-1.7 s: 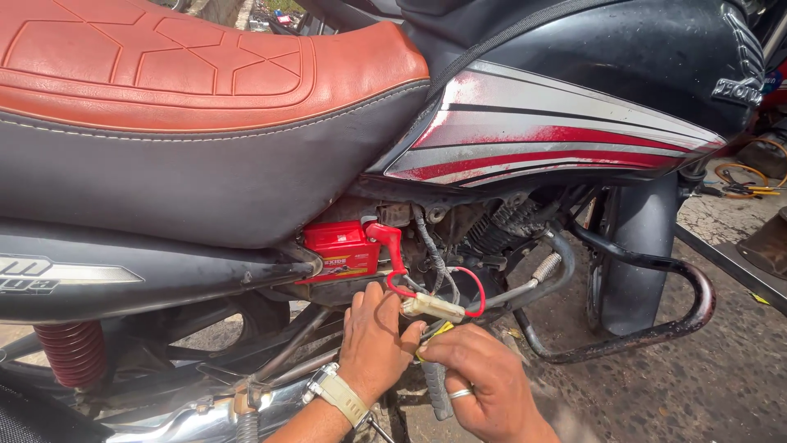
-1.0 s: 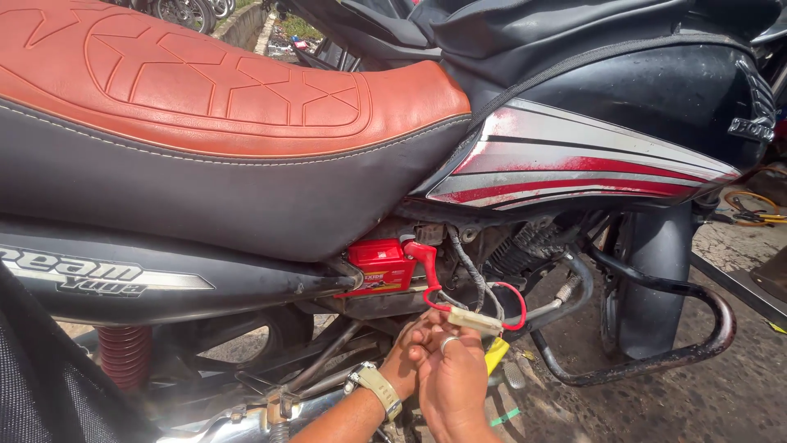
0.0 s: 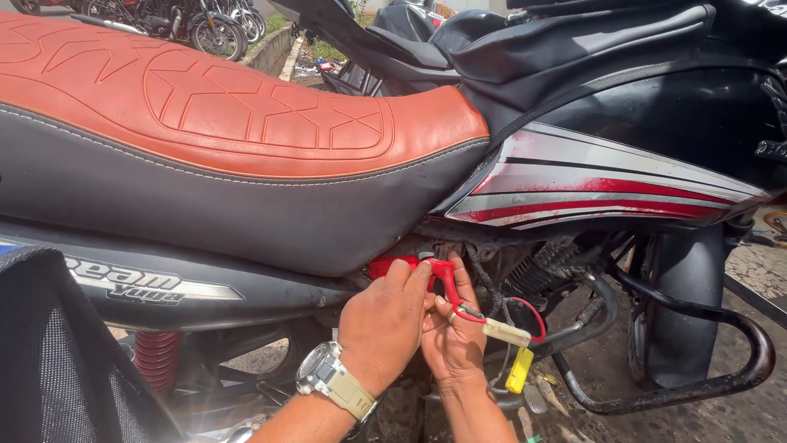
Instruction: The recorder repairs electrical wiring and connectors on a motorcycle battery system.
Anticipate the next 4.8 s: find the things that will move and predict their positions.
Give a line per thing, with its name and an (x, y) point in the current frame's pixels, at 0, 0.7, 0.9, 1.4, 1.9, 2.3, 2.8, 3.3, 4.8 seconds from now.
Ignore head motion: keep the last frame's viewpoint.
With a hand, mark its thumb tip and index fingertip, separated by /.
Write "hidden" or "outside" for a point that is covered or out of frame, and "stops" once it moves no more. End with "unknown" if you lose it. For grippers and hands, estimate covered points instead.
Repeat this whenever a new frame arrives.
white fuse holder with red wires: (505, 333) (499, 327) (487, 313) (505, 334) (502, 347) (510, 348) (513, 337) (514, 326) (506, 331)
yellow fuse holder with grey wires: (519, 369) (524, 367) (514, 363) (528, 365) (510, 376) (518, 376) (536, 366) (541, 362) (526, 368)
small grey relay: (445, 252) (448, 251) (450, 255) (466, 281) (415, 391) (415, 380) (419, 369) (421, 353) (463, 288)
left hand: (421, 306)/(423, 264) (429, 284)/(428, 260) (426, 284)/(427, 259) (432, 291)/(430, 265) (398, 362)/(396, 349) (409, 383)/(417, 370) (404, 366)/(413, 349) (410, 351)/(419, 325) (455, 315)/(444, 287)
right hand: (441, 299)/(454, 256) (461, 288)/(459, 258) (451, 281)/(456, 263) (476, 290)/(465, 287) (409, 399)/(424, 374) (465, 358)/(473, 346) (458, 355)/(453, 346) (458, 355)/(450, 343) (475, 325)/(475, 314)

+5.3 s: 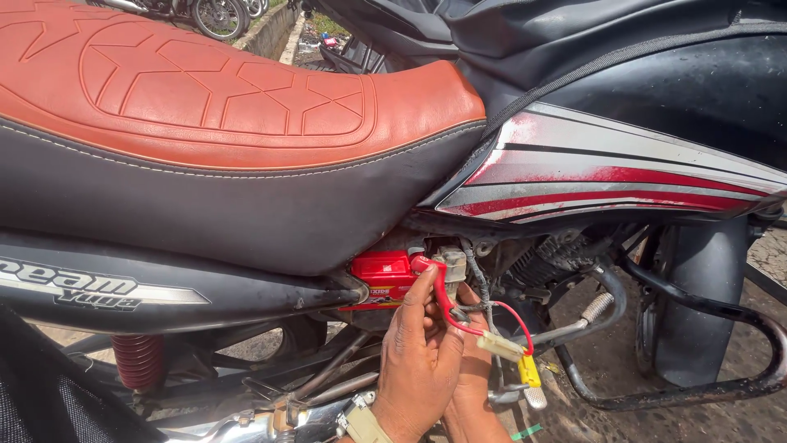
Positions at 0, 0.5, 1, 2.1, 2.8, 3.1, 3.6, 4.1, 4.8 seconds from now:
white fuse holder with red wires: (500, 347) (481, 355) (458, 358) (486, 339) (478, 355) (482, 357) (477, 360) (478, 366) (475, 385)
yellow fuse holder with grey wires: (529, 372) (492, 376) (443, 364) (447, 330) (428, 336) (456, 345) (456, 345) (456, 343) (465, 354)
small grey relay: (453, 266) (445, 255) (445, 250) stops
left hand: (457, 330)/(430, 271) (438, 322)/(444, 265) (449, 319)/(446, 256) (454, 309)/(451, 252) (449, 309)/(441, 250) (427, 303)/(453, 249) (443, 327)/(448, 312) (450, 350)/(460, 342) (457, 338)/(477, 370)
right hand: (462, 303)/(456, 286) (437, 299)/(452, 272) (439, 290)/(444, 270) (443, 295)/(462, 257) (437, 280)/(459, 257) (494, 344)/(499, 320) (507, 358)/(493, 354) (490, 354)/(492, 324) (492, 383)/(495, 348)

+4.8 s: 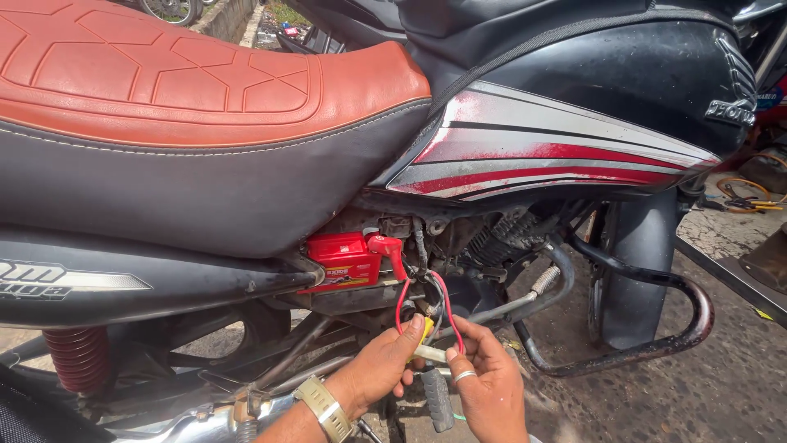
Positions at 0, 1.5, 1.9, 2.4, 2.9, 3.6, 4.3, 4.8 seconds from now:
white fuse holder with red wires: (429, 353) (422, 359) (450, 349) (450, 344) (454, 326) (439, 334) (448, 332) (442, 330)
yellow fuse holder with grey wires: (424, 329) (408, 336) (436, 342) (429, 340) (425, 330) (427, 340) (416, 328) (429, 323)
left hand: (415, 313)/(436, 344) (412, 350)/(429, 344) (416, 320)/(456, 341) (409, 316)/(448, 329) (425, 329)/(444, 332) (414, 316)/(447, 318) (429, 333)/(425, 313) (446, 317)/(450, 319)
right hand: (450, 355)/(453, 322) (514, 221)/(520, 192) (534, 226)/(532, 177) (457, 362)/(463, 340) (454, 345)/(460, 332) (443, 348)/(444, 331) (452, 347)/(452, 326) (440, 355)/(445, 347)

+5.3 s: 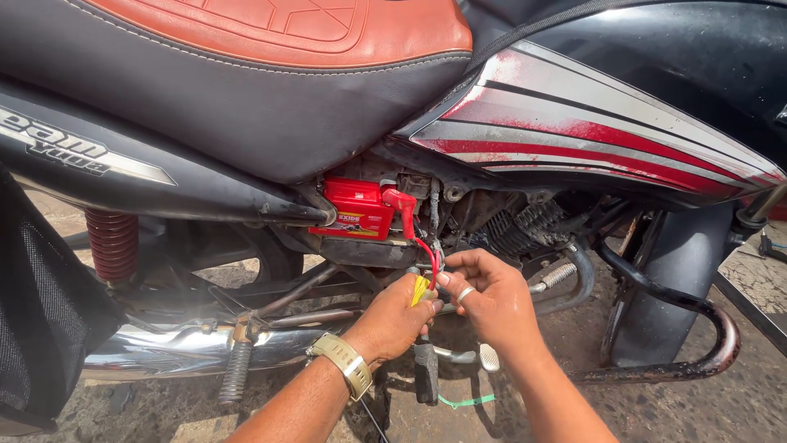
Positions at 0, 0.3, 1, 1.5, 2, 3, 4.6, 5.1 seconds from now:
white fuse holder with red wires: (430, 298) (428, 294) (426, 296) (420, 295) (413, 300) (411, 298) (416, 300) (417, 291)
left hand: (439, 304)/(436, 300) (440, 302)/(433, 299) (438, 309)/(428, 277) (424, 312)/(394, 238) (425, 309)/(404, 283) (426, 313)/(412, 287) (425, 316)/(414, 293) (425, 307)/(409, 286)
right hand: (444, 277)/(447, 264) (436, 262)/(440, 257) (441, 301)/(417, 265) (420, 313)/(413, 281) (418, 314)/(415, 284) (418, 295)/(417, 279) (429, 295)/(430, 280) unknown

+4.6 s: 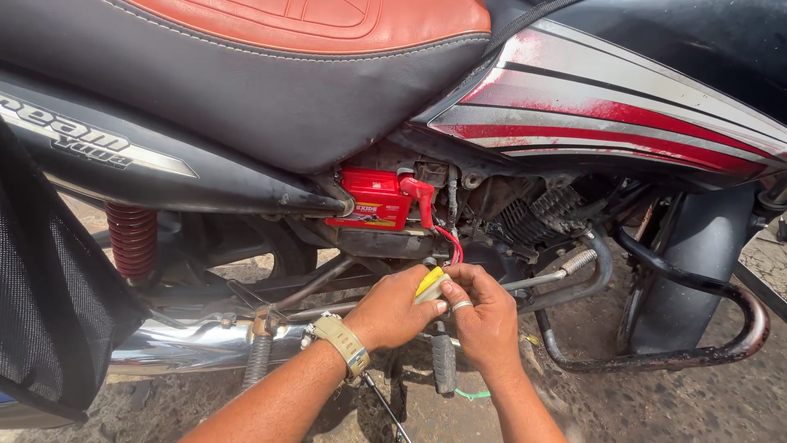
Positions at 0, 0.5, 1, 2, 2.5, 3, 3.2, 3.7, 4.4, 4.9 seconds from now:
white fuse holder with red wires: (433, 289) (433, 281) (438, 265) (446, 280) (435, 277) (432, 290) (434, 291) (436, 293) (426, 295) (433, 296)
yellow fuse holder with grey wires: (429, 281) (428, 271) (433, 256) (442, 270) (431, 268) (426, 280) (428, 283) (430, 284) (420, 287) (426, 291)
left hand: (442, 305)/(431, 283) (442, 297)/(425, 277) (449, 283)/(433, 262) (455, 293)/(441, 276) (443, 289)/(425, 273) (441, 304)/(426, 284) (445, 310)/(429, 285) (445, 307)/(442, 296) (440, 303)/(433, 285) (449, 308)/(453, 301)

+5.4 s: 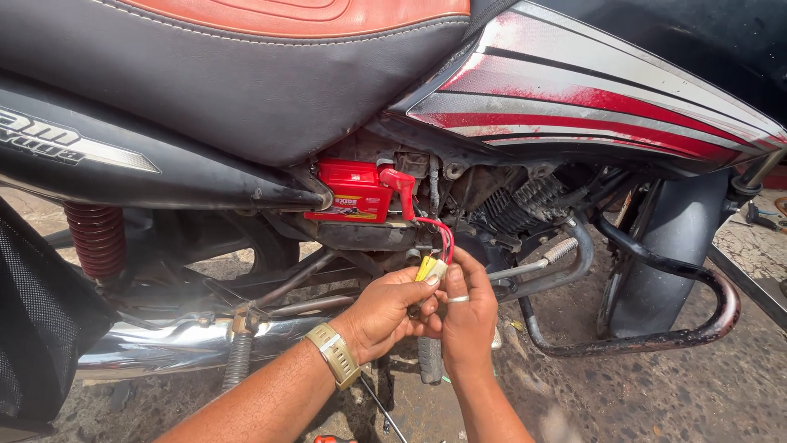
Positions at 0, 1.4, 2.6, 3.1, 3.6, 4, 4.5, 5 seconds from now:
white fuse holder with red wires: (435, 273) (428, 296) hidden hidden hidden (428, 271) (433, 276) (416, 289)
yellow fuse holder with grey wires: (424, 269) (424, 272) (415, 281) (417, 282) (417, 283) (419, 284) (421, 284) (407, 285)
left hand: (434, 281)/(440, 292) (437, 275)/(452, 292) (413, 296)/(400, 264) (411, 298)/(402, 279) (415, 298)/(411, 266) (425, 301)/(420, 265) (423, 304)/(421, 279) (416, 305)/(407, 296)
right hand: (449, 269)/(447, 254) (402, 337)/(432, 258) (417, 256)/(407, 253) (419, 260)/(410, 262) (418, 261)/(409, 267) (415, 267)/(412, 270) (416, 267)/(416, 273) (428, 254)/(415, 254)

